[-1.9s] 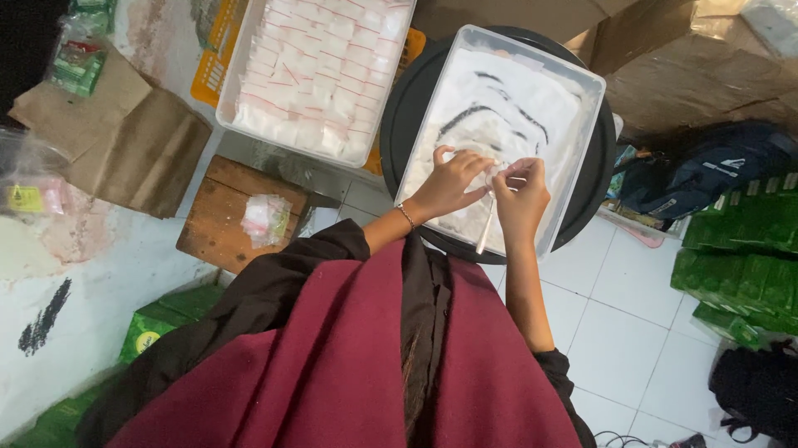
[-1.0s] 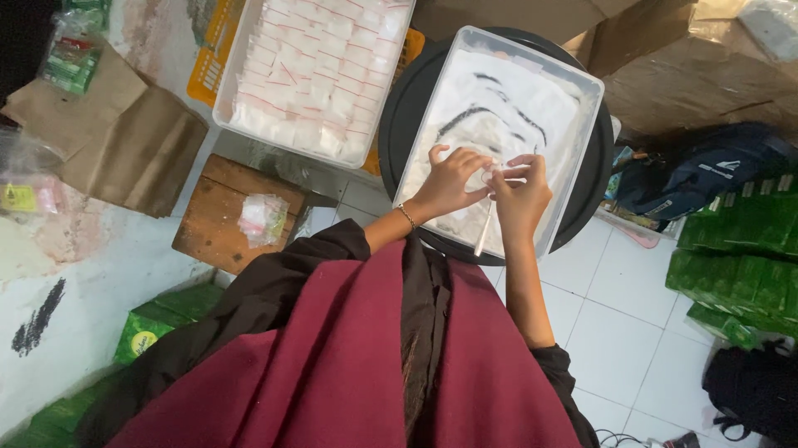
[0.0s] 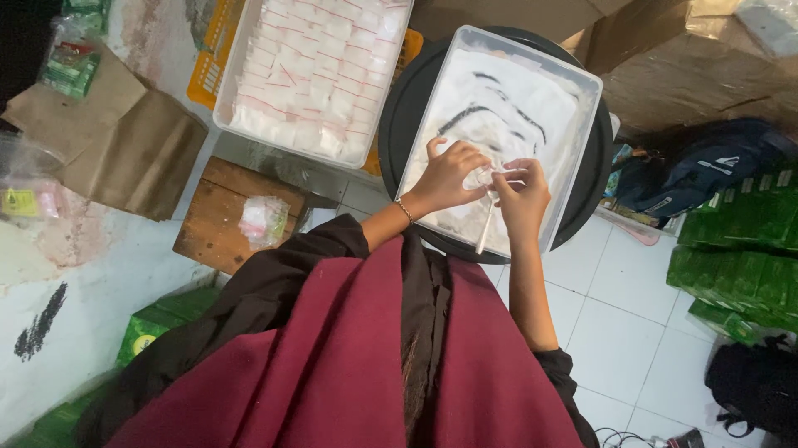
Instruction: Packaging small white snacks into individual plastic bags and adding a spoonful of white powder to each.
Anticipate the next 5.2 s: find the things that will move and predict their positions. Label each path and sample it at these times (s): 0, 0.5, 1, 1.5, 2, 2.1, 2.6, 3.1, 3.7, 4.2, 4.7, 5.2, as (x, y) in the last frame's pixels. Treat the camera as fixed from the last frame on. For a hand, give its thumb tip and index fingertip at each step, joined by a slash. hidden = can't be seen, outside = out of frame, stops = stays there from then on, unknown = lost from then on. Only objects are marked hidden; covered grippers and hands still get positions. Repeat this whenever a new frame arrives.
metal spoon: (487, 223) (487, 223) (494, 211) (542, 172) (485, 173) (483, 183) (507, 184) (529, 178) (526, 154) (521, 156) (506, 151) (488, 151)
small clear zip bag: (491, 174) (489, 172) (461, 151) (444, 139) (440, 139) (442, 139) (449, 141) (458, 143) (458, 146) (456, 149) (457, 153) (465, 155)
left hand: (486, 188)/(489, 164) (479, 178)/(486, 160) (471, 161)/(477, 137) (449, 149)/(455, 125) (445, 148)/(449, 126) (446, 149)/(450, 126) (455, 151)/(460, 128) (461, 155)/(468, 134) (463, 157)/(468, 138) (461, 157)/(465, 141) (459, 164)/(465, 146) (466, 173)/(470, 139)
right hand: (499, 175)/(511, 168) (505, 172)/(512, 171) (495, 236)/(487, 228) (569, 173)/(546, 173) (492, 165)/(469, 172) (488, 174)/(466, 184) (550, 174)/(528, 182) (576, 173)/(553, 180) (582, 143)/(556, 155) (572, 142)/(546, 156) (540, 133)/(518, 154) (509, 135)/(497, 154)

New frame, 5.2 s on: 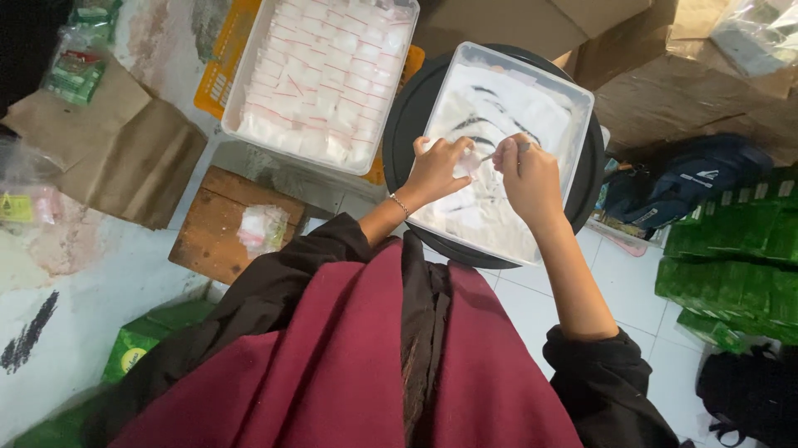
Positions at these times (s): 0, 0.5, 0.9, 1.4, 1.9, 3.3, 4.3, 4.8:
metal spoon: (490, 157) (488, 163) (489, 165) (498, 164) (570, 161) (511, 140) (533, 149) (553, 155)
small clear zip bag: (465, 163) (472, 169) (473, 171) (469, 170) (463, 162) (448, 163) (456, 157) (472, 151)
left hand: (466, 180)/(470, 147) (486, 185)/(478, 158) (489, 183)/(480, 155) (481, 180)/(476, 156) (470, 172)/(470, 147) (454, 175)/(455, 150) (460, 170)/(463, 145) (476, 163)/(481, 135)
right hand: (510, 142)/(498, 160) (499, 150)/(497, 164) (502, 152)/(499, 164) (516, 150)/(507, 164) (593, 168)/(578, 168) (527, 139)/(514, 131) (575, 150)/(550, 147) (615, 145)/(583, 156)

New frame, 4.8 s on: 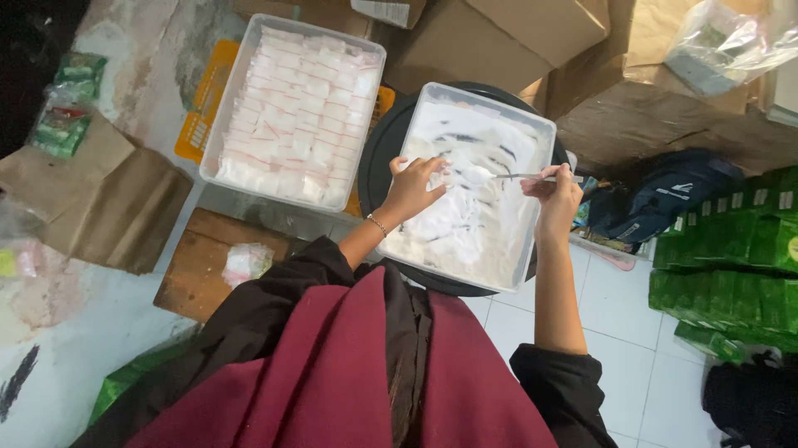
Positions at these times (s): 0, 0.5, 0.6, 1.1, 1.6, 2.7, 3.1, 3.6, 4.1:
metal spoon: (515, 177) (521, 166) (520, 163) (493, 155) (477, 152) (510, 151) (490, 230) (486, 236) (473, 226)
small clear zip bag: (440, 177) (457, 173) (459, 171) (462, 168) (460, 164) (444, 161) (439, 160) (444, 169) (458, 178)
left hand: (445, 188)/(447, 161) (462, 185)/(466, 159) (463, 183)/(467, 157) (463, 177)/(467, 149) (461, 173)/(462, 145) (451, 170)/(449, 145) (446, 169)/(444, 149) (448, 176)/(452, 164) (452, 181)/(454, 164)
right hand: (570, 165)/(543, 176) (568, 145)/(541, 164) (563, 143)/(537, 162) (522, 127)/(507, 156) (495, 120)/(489, 142) (559, 134)/(533, 151) (495, 240)/(488, 233) (477, 250)/(480, 236) (467, 180)/(472, 182)

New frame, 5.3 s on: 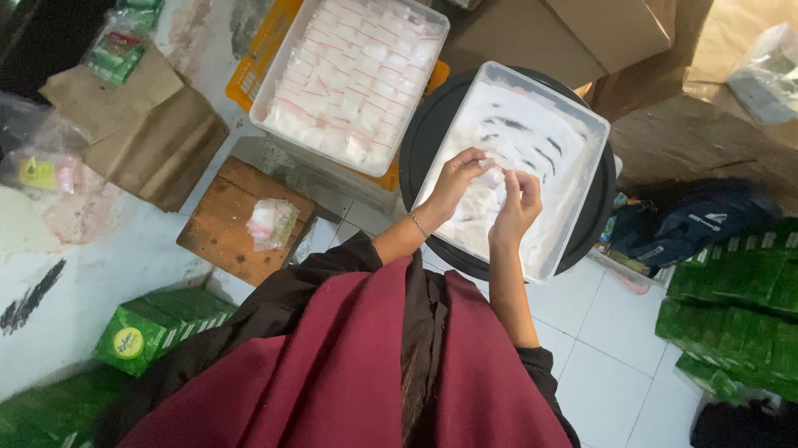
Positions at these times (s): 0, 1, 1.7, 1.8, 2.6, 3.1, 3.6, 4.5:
small clear zip bag: (491, 177) (358, 143) (341, 145) (342, 148) hidden hidden hidden hidden
plastic pack of empty zip bags: (272, 223) (272, 223) (272, 223) (272, 223) (272, 223) (272, 223) (272, 223) (272, 244)
left hand: (491, 162)/(488, 154) (357, 149)/(350, 134) (331, 156)/(326, 141) (330, 158)/(325, 144) (231, 233)/(229, 225) (269, 267)/(267, 264) (272, 255)/(278, 251) (269, 255)/(272, 257)
right hand: (509, 173)/(506, 176) (364, 129)/(369, 130) (352, 131)/(349, 129) (353, 131)/(350, 127) (288, 145)/(278, 142) (271, 213)/(269, 216) (290, 219)/(288, 216) (268, 229)/(262, 231)

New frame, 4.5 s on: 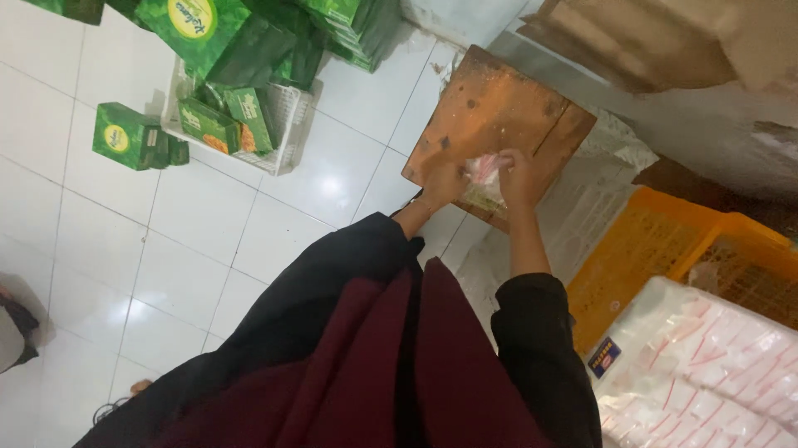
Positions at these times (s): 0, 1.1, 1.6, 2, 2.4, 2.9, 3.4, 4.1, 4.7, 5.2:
small clear zip bag: hidden hidden (493, 157) (497, 150) (499, 145) (587, 197) outside outside outside outside
plastic pack of empty zip bags: (485, 179) (482, 196) (487, 195) (484, 190) (522, 184) stops
left hand: (468, 174)/(464, 172) (474, 168)/(477, 160) (483, 160)/(484, 157) (478, 158)/(473, 158) (483, 157)/(481, 144) (568, 195)/(574, 176) outside outside outside outside
right hand: (503, 164)/(500, 156) (499, 150)/(501, 149) (498, 154)/(504, 149) (513, 150)/(511, 149) (523, 146)/(525, 144) (616, 215)/(629, 206) outside outside outside outside

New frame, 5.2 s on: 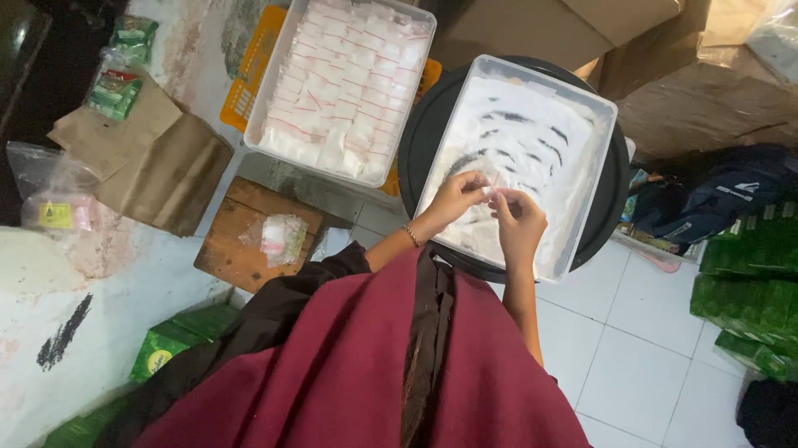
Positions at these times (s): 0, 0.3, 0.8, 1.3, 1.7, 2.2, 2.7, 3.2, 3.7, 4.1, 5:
small clear zip bag: (490, 192) (490, 189) (493, 189) (494, 195) (493, 195) (492, 197) (492, 201) (493, 198) (494, 196) (494, 197) (506, 194)
left hand: (487, 194)/(489, 184) (483, 193)/(489, 182) (486, 193)/(491, 181) (490, 195)/(494, 188) (488, 198)/(489, 186) (484, 197)/(488, 188) (488, 204)/(492, 194) (491, 204)/(489, 195) (490, 201)/(490, 193) (489, 203)/(491, 192) (494, 220)/(505, 187)
right hand: (498, 194)/(500, 195) (499, 193)/(500, 194) (499, 195)/(501, 198) (495, 203)/(499, 201) (501, 200)/(503, 200) (488, 207)/(497, 202) (500, 203)/(501, 206) (497, 208)/(497, 209) (497, 206)/(499, 210) (497, 200)/(503, 204) (503, 202)/(516, 204)

